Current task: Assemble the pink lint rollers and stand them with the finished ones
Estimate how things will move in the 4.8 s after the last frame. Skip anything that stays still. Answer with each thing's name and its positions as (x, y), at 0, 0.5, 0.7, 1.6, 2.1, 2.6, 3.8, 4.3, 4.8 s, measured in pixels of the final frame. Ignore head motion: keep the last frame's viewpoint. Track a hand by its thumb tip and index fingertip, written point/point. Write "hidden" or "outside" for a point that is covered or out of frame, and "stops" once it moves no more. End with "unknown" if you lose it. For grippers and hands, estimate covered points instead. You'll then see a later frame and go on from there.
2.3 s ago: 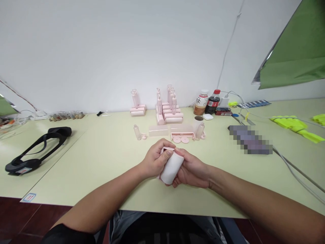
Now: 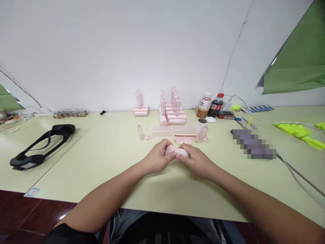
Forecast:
pink lint roller head with white roll: (176, 152) (177, 148) (176, 148) (181, 148) (187, 144) (185, 148) (184, 149) (182, 151) (181, 153)
clear pink roller handle: (141, 132) (141, 132) (141, 132) (140, 130) (149, 129) (169, 151) (169, 149) (166, 151) (166, 153)
left hand: (178, 153)/(171, 152) (175, 147)/(176, 142) (177, 151)/(173, 139) (142, 129)/(134, 122) (151, 130)/(153, 128) (171, 152)/(173, 151) (170, 151)/(168, 151) (169, 152)/(167, 152) (171, 154)/(167, 154)
right hand: (175, 154)/(182, 158) (176, 149)/(180, 154) (176, 150)/(178, 153) (177, 151)/(176, 144) (184, 143)/(183, 141) (182, 148)/(181, 145) (180, 150)/(180, 144) (177, 151)/(178, 147) (178, 152)/(177, 149)

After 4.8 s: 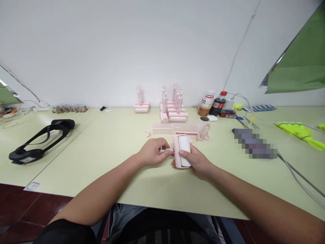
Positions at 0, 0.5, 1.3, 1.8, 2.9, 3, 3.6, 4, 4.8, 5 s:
pink lint roller head with white roll: (182, 151) (195, 160) (205, 186) (209, 187) (226, 191) (218, 189) (205, 171) (190, 157) (171, 131) (171, 130)
clear pink roller handle: (167, 150) (175, 139) (180, 156) (183, 159) (187, 159) (186, 157) (195, 144) (201, 139) (191, 134) (193, 133)
pink handle cap with heart loop: (148, 134) (156, 139) (172, 149) (173, 152) (179, 155) (178, 153) (190, 137) (213, 122) (214, 136) (216, 136)
left hand: (172, 152)/(167, 151) (156, 133)/(156, 129) (175, 145)/(172, 151) (177, 151)/(174, 155) (180, 153)/(173, 160) (180, 150)/(172, 158) (167, 134)/(165, 130) (157, 134)/(155, 127) (158, 130)/(159, 130) (159, 134)/(161, 135)
right hand: (179, 150)/(178, 147) (194, 138)/(181, 149) (185, 165)/(191, 164) (180, 165)/(190, 167) (182, 165)/(194, 169) (181, 162)/(192, 166) (186, 144)/(193, 150) (198, 132)/(199, 140) (197, 134)/(194, 130) (199, 135)/(196, 130)

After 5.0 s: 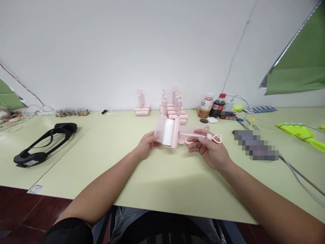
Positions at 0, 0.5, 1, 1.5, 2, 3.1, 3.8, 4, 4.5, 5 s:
pink lint roller head with white roll: (171, 132) (170, 133) (171, 134) (170, 135) (170, 140) (139, 120) (143, 115) stops
clear pink roller handle: (192, 136) (191, 135) (191, 137) (190, 138) (187, 141) (136, 109) (139, 104) stops
pink handle cap with heart loop: (215, 138) (213, 138) (213, 139) (210, 140) (207, 142) (134, 100) (138, 97) stops
translucent roller cover: (160, 129) (160, 131) (161, 132) (165, 135) (168, 140) (140, 122) (144, 117) (141, 117) stops
left hand: (159, 136)/(161, 137) (159, 140)/(162, 137) (163, 140)/(163, 142) (167, 143)/(167, 145) (176, 156)/(169, 131) (138, 123)/(137, 119) (142, 116)/(140, 112) (158, 115)/(156, 114) (185, 118)/(185, 118) (199, 123)/(199, 123)
right hand: (198, 137)/(195, 132) (198, 137)/(194, 132) (197, 137)/(193, 132) (196, 139)/(192, 134) (190, 141)/(184, 137) (180, 154)/(174, 145) (177, 160)/(171, 153) (176, 159)/(171, 154) (175, 161)/(171, 155) (179, 152)/(176, 150)

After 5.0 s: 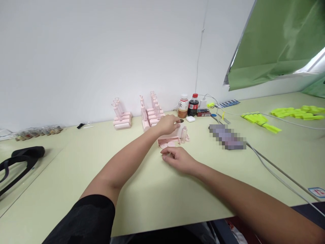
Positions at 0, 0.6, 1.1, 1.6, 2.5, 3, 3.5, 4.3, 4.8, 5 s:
white adhesive roll: (179, 127) (151, 158) (155, 158) (154, 159) (145, 156) (145, 158) (145, 160) (145, 155) (150, 156) (149, 155)
round pink end cap: (171, 144) (172, 146) (164, 146) (161, 152) hidden hidden hidden hidden hidden hidden
round pink end cap: (164, 145) (164, 145) hidden hidden (163, 146) (167, 152) (168, 152) stops
left hand: (179, 124)/(179, 125) (154, 153)/(150, 146) (160, 165)/(157, 154) (161, 166)/(159, 154) (151, 152)/(146, 140) (146, 147)/(139, 147) (147, 149)/(140, 148) (144, 145)/(137, 146) (147, 147)/(136, 155) (146, 146)/(135, 155)
right hand: (164, 158)/(161, 156) (172, 152)/(169, 146) (167, 148)/(170, 148) (164, 155)/(164, 154) (167, 152)/(162, 144) (169, 147)/(170, 150) (205, 120)/(210, 118) (167, 154)/(169, 153) (171, 152)/(172, 152) (169, 153)/(170, 151)

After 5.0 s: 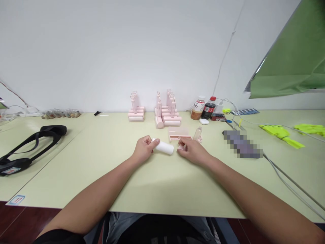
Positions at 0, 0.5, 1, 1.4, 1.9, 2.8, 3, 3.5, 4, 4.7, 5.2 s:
pink roller holder frame: (180, 138) (180, 138) (180, 138) (180, 138) (180, 138) (180, 138) (180, 138) (179, 138) (183, 154) (180, 159) (170, 159)
left hand: (159, 140)/(148, 146) (158, 138)/(148, 145) (158, 137)/(150, 145) (159, 137)/(151, 145) (161, 138)/(154, 146) (165, 145)/(163, 143) (166, 148)/(165, 140) (163, 153)/(163, 137) stops
right hand: (179, 150)/(181, 148) (178, 150)/(178, 146) (176, 148)/(178, 145) (176, 147)/(178, 146) (177, 146)/(178, 143) (182, 140)/(186, 130) (175, 153)/(172, 140) (181, 145)/(178, 137) (184, 153)/(181, 151) (177, 149)/(179, 147) (175, 151)/(177, 150)

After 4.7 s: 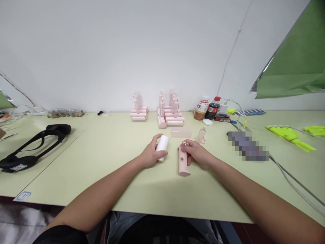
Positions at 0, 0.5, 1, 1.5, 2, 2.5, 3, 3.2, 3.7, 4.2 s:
white adhesive roll: (162, 147) (163, 147) (168, 151) (173, 158) (173, 156) (172, 155) (171, 153) stops
pink roller holder frame: (183, 160) (173, 160) (174, 160) (180, 160) (178, 159) (176, 160) (175, 158) (174, 159) (175, 155) (174, 156)
left hand: (167, 152)/(162, 136) (168, 153)/(163, 136) (173, 149)/(170, 140) (173, 167)/(182, 148) (178, 162)/(177, 155) (177, 162)/(174, 154) (176, 157)/(171, 152) (175, 158)/(171, 150) (175, 159)/(173, 146) (175, 157)/(172, 145)
right hand: (180, 149)/(181, 147) (178, 152)/(179, 151) (178, 145)/(176, 150) (182, 147)/(177, 155) (178, 154)/(181, 159) (177, 152)/(178, 156) (176, 149)/(179, 155) (175, 150)/(177, 153) (175, 153)/(175, 148) (175, 151)/(175, 145)

